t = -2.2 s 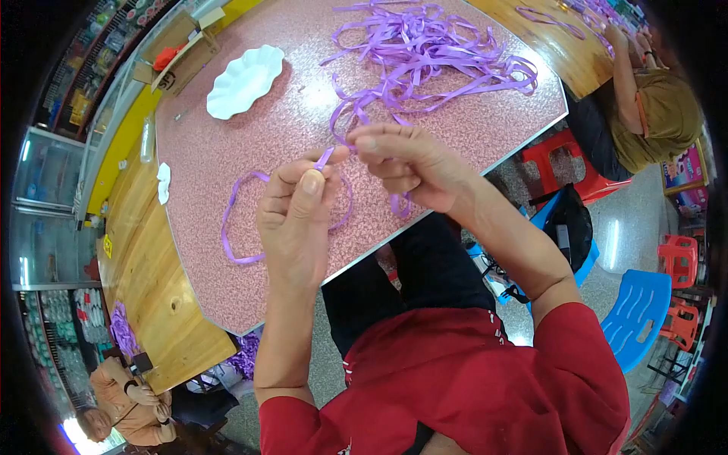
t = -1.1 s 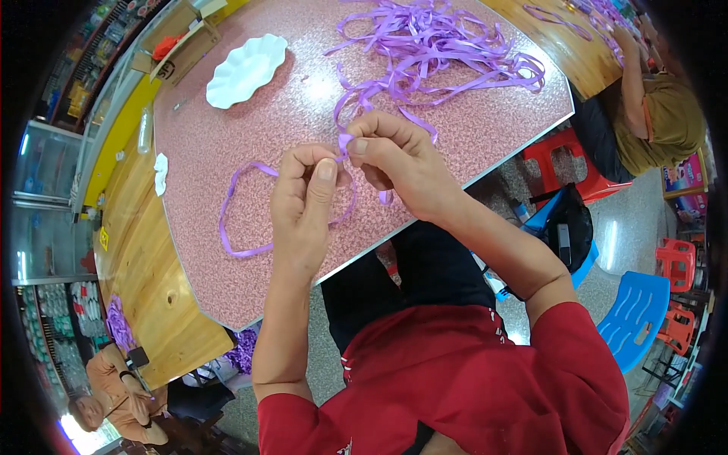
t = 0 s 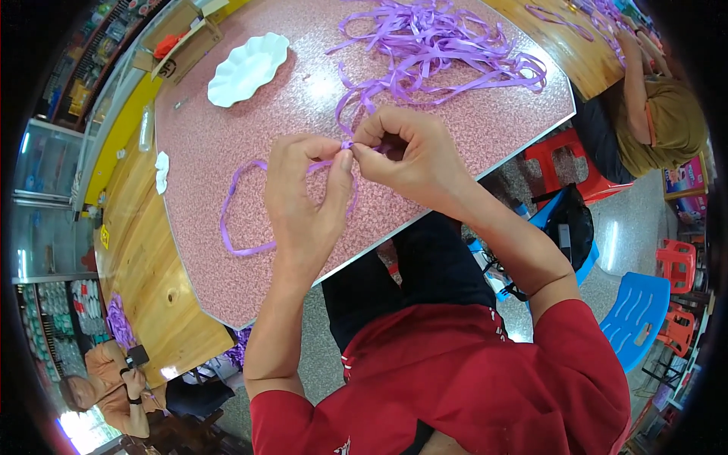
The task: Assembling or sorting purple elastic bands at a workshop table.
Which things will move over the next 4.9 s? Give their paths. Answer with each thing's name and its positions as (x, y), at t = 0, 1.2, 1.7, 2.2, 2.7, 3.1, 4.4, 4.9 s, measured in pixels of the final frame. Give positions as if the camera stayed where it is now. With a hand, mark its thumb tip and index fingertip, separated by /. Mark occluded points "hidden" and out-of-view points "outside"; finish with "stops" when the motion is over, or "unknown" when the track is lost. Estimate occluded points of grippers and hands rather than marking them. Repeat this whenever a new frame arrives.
purple elastic band: (348, 147) (394, 184) (400, 143) (415, 194) (422, 194) (418, 193) (372, 202) (438, 180)
left hand: (344, 154)/(330, 150) (353, 164)/(352, 144) (356, 161)/(347, 152) (359, 165)/(352, 158) (360, 164)/(352, 156) (357, 167)/(353, 159) (355, 217)/(349, 213) (311, 188)/(314, 186)
right hand: (358, 150)/(360, 149) (367, 150)/(361, 150) (370, 156)/(368, 143) (384, 158)/(377, 156) (376, 159)/(373, 152) (376, 166)/(372, 157) (391, 194)/(395, 185) (423, 156)/(422, 152)

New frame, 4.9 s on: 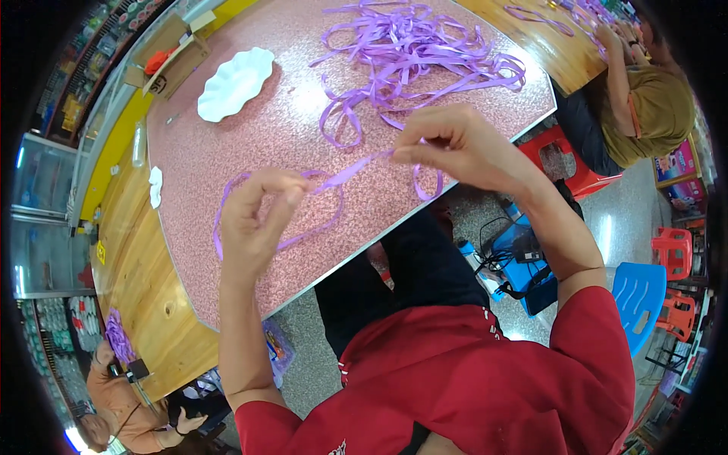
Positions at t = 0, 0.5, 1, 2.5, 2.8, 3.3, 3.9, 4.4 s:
purple elastic band: (419, 182) (441, 24) (430, 89) (431, 123) (432, 128) (420, 137) (401, 133) (471, 129)
left hand: (298, 197)/(300, 194) (384, 107)/(390, 97) (316, 98)/(319, 97) (393, 41)/(387, 22) (354, 139)/(383, 133) (333, 186)/(350, 188) (322, 187)/(334, 197) (317, 198)/(326, 201)
right hand: (402, 160)/(402, 156) outside (527, 61)/(524, 60) (447, 60)/(436, 69) (430, 86)/(420, 96) (418, 111)/(414, 121) (418, 131)/(417, 141) (328, 205)/(309, 176)

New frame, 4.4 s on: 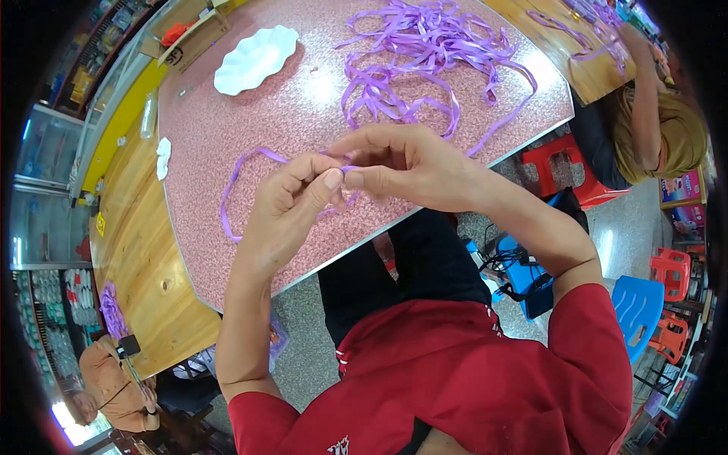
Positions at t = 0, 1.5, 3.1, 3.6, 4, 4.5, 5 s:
left hand: (339, 175)/(347, 180) (327, 191)/(321, 184) (330, 159)/(327, 152) (348, 183)/(346, 174) (339, 188)/(344, 173) (342, 190)/(346, 176) (328, 180)/(332, 177)
right hand: (351, 183)/(332, 152) (366, 151)/(367, 147) (353, 162)/(357, 162) (352, 162)/(353, 168) (347, 161)/(354, 174) (349, 169)/(357, 180) (352, 163)/(344, 172)

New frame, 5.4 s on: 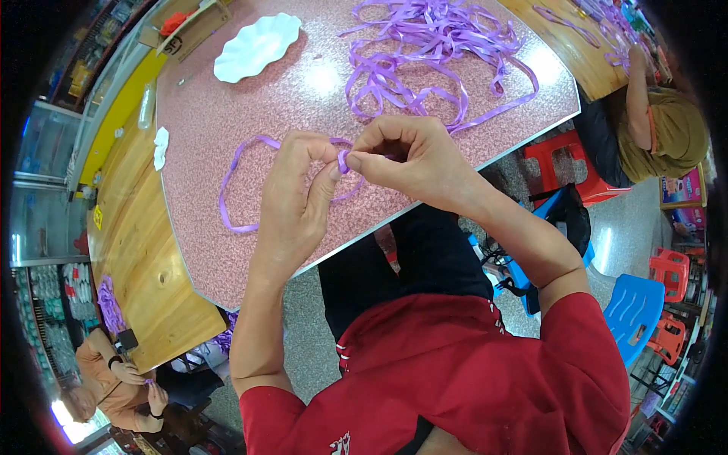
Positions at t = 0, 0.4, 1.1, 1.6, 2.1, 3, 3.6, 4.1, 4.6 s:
left hand: (340, 166)/(334, 159) (341, 162)/(333, 152) (346, 157)/(350, 164) (351, 163)/(351, 146) (351, 163)/(343, 149) (359, 167)/(351, 155) (363, 170)/(354, 160) (372, 177)/(360, 154) (369, 188)/(362, 182)
right hand: (351, 163)/(354, 165) (353, 156)/(353, 169) (365, 161)/(359, 165) (362, 143)/(360, 150) (368, 157)/(364, 150) (379, 161)/(371, 150) (376, 164)/(372, 156) (382, 164)/(382, 159) (381, 175)/(385, 168)

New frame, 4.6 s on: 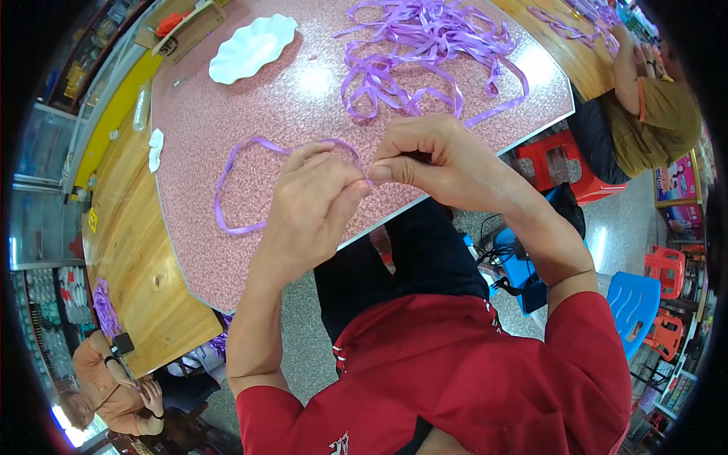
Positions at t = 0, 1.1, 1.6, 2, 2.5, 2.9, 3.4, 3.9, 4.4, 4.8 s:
purple elastic band: (496, 110) (495, 110) (495, 110) (495, 110) (484, 118) (423, 167) (389, 145) (402, 148) (397, 152) (383, 162)
left hand: (364, 189)/(357, 182) (350, 178)/(345, 171) (352, 180)/(347, 176) (367, 181)/(362, 159) (339, 230)/(333, 224) (263, 218)/(263, 223) (226, 186)/(234, 197) (192, 192)/(202, 204) (186, 195)/(196, 208) (170, 203)/(180, 212)
right hand: (376, 176)/(379, 168) (379, 175)/(378, 169) (376, 170)/(383, 167) (377, 173)/(380, 170) (364, 211)/(368, 202) (454, 125)/(449, 117) (423, 159)/(421, 149) (495, 94)/(493, 80) (499, 127)/(500, 116) (519, 121)/(512, 109)

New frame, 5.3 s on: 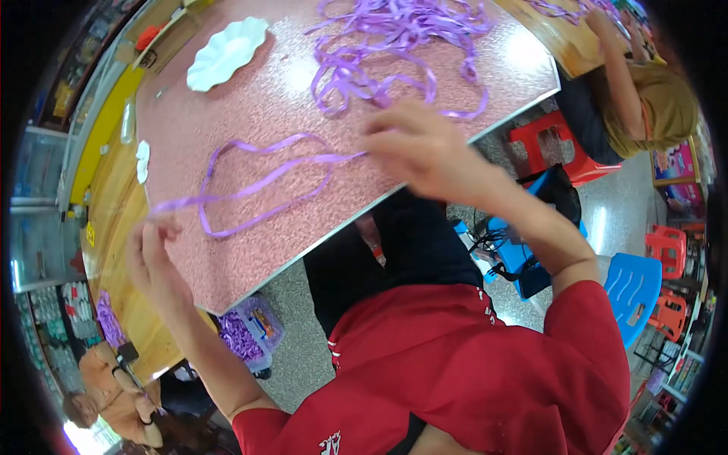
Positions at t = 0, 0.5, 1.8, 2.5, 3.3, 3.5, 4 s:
purple elastic band: (324, 158) (383, 148) (348, 138) (311, 154) (410, 99) (456, 100) (458, 111)
left hand: (148, 226)/(161, 231) (175, 268)/(182, 265) (153, 212)/(161, 214) (167, 208)/(176, 212) (236, 94)/(247, 75) (359, 45)/(366, 30) (486, 43)/(484, 50)
right hand: (378, 159)/(362, 138) (279, 244)/(275, 229) (524, 52)/(513, 52) (494, 92)/(495, 94) (555, 29)/(550, 29) (558, 15)/(547, 9) (515, 22)/(503, 16)

